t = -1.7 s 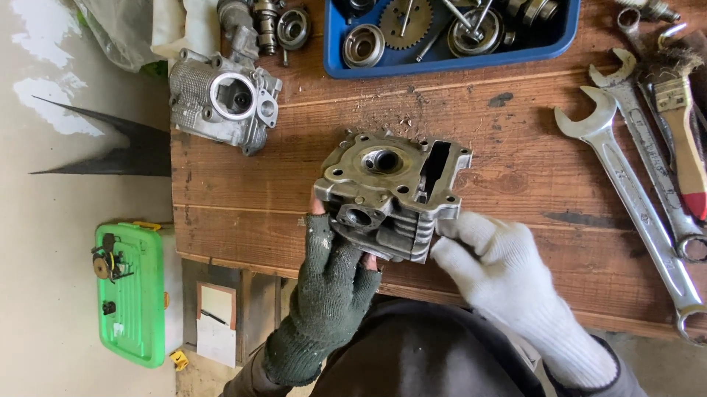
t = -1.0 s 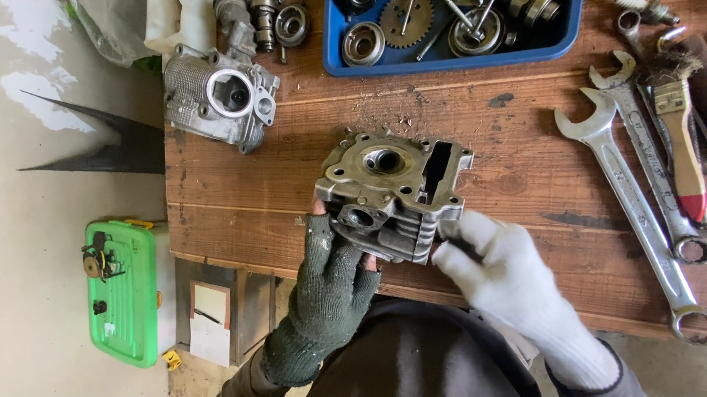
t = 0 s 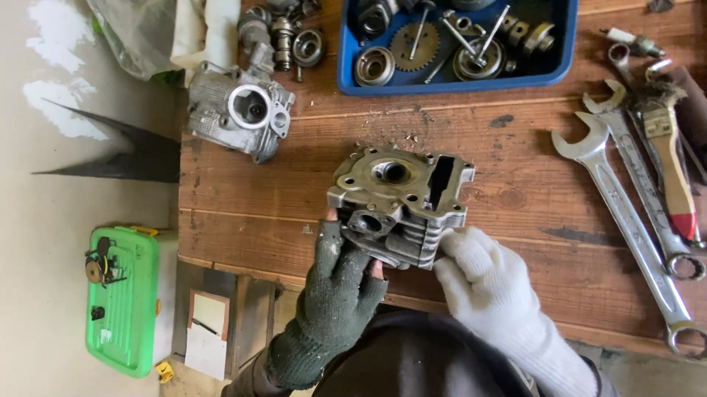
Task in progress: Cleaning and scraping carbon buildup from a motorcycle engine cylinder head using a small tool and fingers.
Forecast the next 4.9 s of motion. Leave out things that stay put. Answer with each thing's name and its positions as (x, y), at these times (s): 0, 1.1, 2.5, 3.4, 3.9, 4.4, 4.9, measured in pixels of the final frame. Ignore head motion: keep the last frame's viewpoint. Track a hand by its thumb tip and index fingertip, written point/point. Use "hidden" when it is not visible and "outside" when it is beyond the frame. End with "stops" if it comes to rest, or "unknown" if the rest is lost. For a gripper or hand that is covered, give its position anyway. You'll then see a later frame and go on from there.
finned metal cylinder head stamped 131: (400, 205) (400, 206) (396, 206) (398, 206) (401, 206) (392, 207) (382, 205)
left hand: (379, 267)/(373, 234) (375, 274)/(370, 250) (374, 272)/(366, 264) (378, 272)/(371, 259) (374, 270)/(374, 251) (375, 275)/(370, 249) (363, 269)/(356, 241)
right hand: (444, 258)/(438, 246) (448, 256)/(447, 249) (443, 254)/(434, 241) outside outside (584, 39)/(583, 31) (530, 262)/(526, 234)

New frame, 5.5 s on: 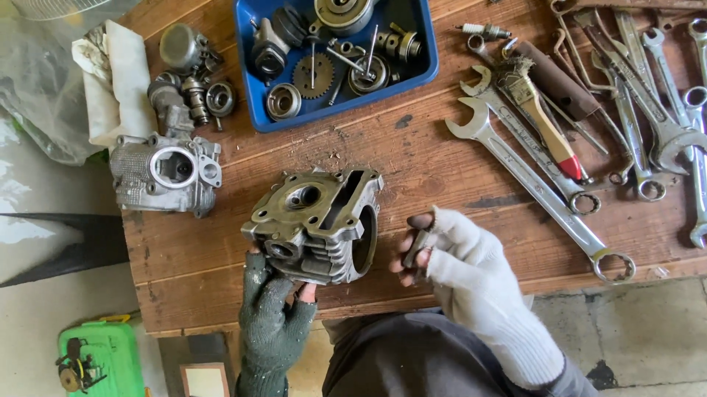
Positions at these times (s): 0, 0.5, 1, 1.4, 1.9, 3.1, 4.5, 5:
finned metal cylinder head stamped 131: (314, 225) (312, 226) (310, 229) (306, 231) (307, 230) (313, 231) (329, 224) (331, 224)
short hollow steel pin: (415, 248) (405, 262) (394, 258) (360, 256) (347, 260) hidden hidden hidden
left hand: (311, 287)/(303, 269) (309, 286)/(300, 272) (304, 285)/(296, 268) (299, 288)/(290, 275) (298, 287)/(286, 274) (303, 288)/(294, 268) (315, 288)/(310, 265) (318, 287)/(304, 254)
right hand: (421, 259)/(416, 225) (394, 278)/(403, 258) (397, 267)/(394, 259) (376, 266)/(373, 266) (357, 264)/(359, 257) (353, 272)/(347, 277) (365, 264)/(349, 270) (371, 264)/(376, 276)

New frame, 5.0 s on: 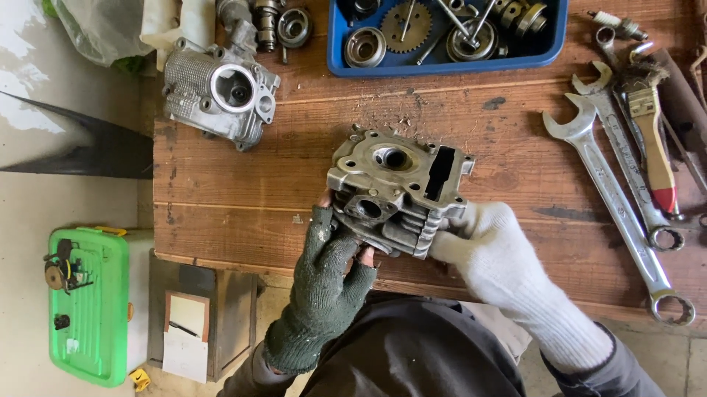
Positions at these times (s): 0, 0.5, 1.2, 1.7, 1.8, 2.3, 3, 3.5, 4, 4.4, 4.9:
left hand: (369, 253)/(364, 215) (369, 253)/(365, 216) (372, 252)/(367, 216) (371, 251)/(367, 222) (371, 251)/(367, 220) (371, 252)/(368, 231) (374, 253)/(366, 232) (373, 255)/(367, 229) (370, 252)/(363, 224) (370, 252)/(362, 232) (372, 251)/(362, 235)
right hand: (431, 244)/(442, 258) (438, 243)/(462, 263) (440, 253)/(470, 263) (434, 244)/(456, 270) (438, 247)/(475, 260) (443, 253)/(470, 270) (499, 164)/(517, 170) (553, 6)/(560, 35) outside outside (467, 209)/(482, 192)

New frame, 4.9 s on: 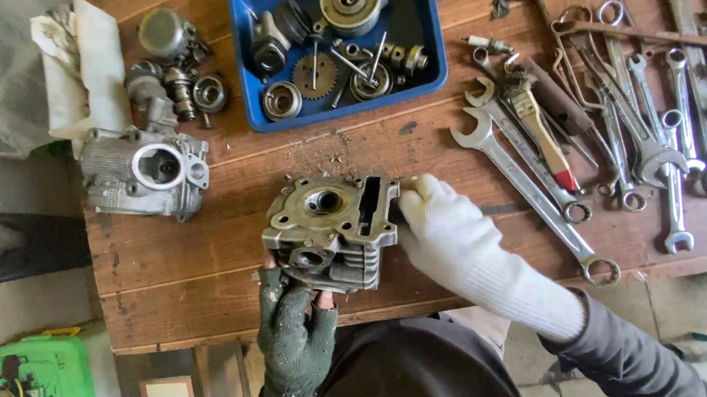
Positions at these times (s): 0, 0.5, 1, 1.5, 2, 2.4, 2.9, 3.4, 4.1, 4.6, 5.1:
finned metal cylinder head stamped 131: (330, 229) (320, 234) (308, 235) (279, 231) (278, 232) (281, 236) (285, 234) (279, 230) (279, 229) (284, 233) (285, 230)
short hollow steel pin: (404, 183) (410, 158) (390, 204) (374, 241) (363, 251) (365, 247) (326, 247) (340, 266) (340, 253) (339, 267) (290, 261)
left hand: (327, 294)/(314, 280) (315, 297)/(301, 282) (296, 295)/(287, 277) (257, 282)/(240, 249) (247, 276)/(229, 246) (248, 281)/(224, 253) (251, 285)/(229, 257) (249, 279)/(235, 250) (250, 277)/(240, 248) (252, 281)/(224, 256) (249, 279)/(226, 251)
right hand: (405, 230)/(414, 210) (419, 141)/(462, 152) (430, 63)/(441, 66) (395, 254)/(377, 248) (376, 261)/(373, 259) (389, 262)/(381, 245) (357, 259)/(348, 248) (358, 274)/(360, 258) (365, 269)/(345, 251) (366, 285)/(362, 272) (330, 272)/(328, 257)

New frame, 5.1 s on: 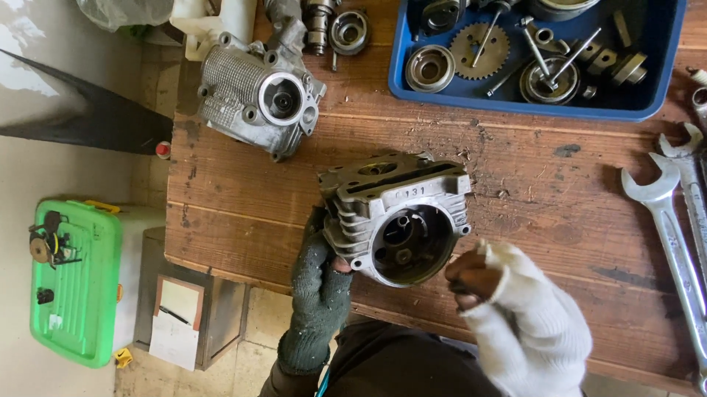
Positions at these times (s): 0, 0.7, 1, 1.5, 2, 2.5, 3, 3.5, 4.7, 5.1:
left hand: (343, 255)/(327, 217) (344, 256)/(334, 220) (341, 255)/(341, 226) (343, 257)/(347, 232) (343, 258)/(344, 242) (344, 259)/(344, 256) (343, 260)/(346, 249) (342, 261)/(346, 243) (341, 262)/(344, 242) (343, 261)/(345, 251)
right hand: (465, 298)/(469, 280) (408, 257)/(408, 276) (395, 262)/(400, 277) (392, 269)/(396, 274) (409, 266)/(394, 272) (394, 265)/(392, 271) (397, 257)/(391, 264) (393, 269)/(383, 267) (394, 255)/(384, 260) (390, 259)/(382, 266)

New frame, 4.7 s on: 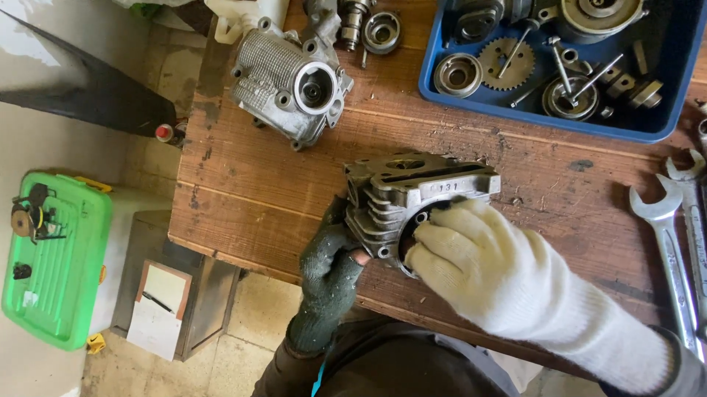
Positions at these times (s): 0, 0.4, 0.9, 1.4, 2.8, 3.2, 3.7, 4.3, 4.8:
left hand: (365, 250)/(366, 232) (368, 249)/(368, 241) (364, 247)/(367, 227) (367, 245)/(369, 228) (362, 246)/(361, 211) (361, 245)/(362, 221) (364, 247)/(367, 222) (365, 245)/(364, 218) (362, 246)/(359, 213)
right hand: (426, 244)/(415, 249) (420, 248)/(412, 254) (433, 247)/(417, 252) (464, 251)/(472, 250) (421, 253)/(425, 259) (422, 254)/(422, 259) (421, 251)/(422, 254) (449, 251)/(423, 249) (428, 249)/(422, 252)

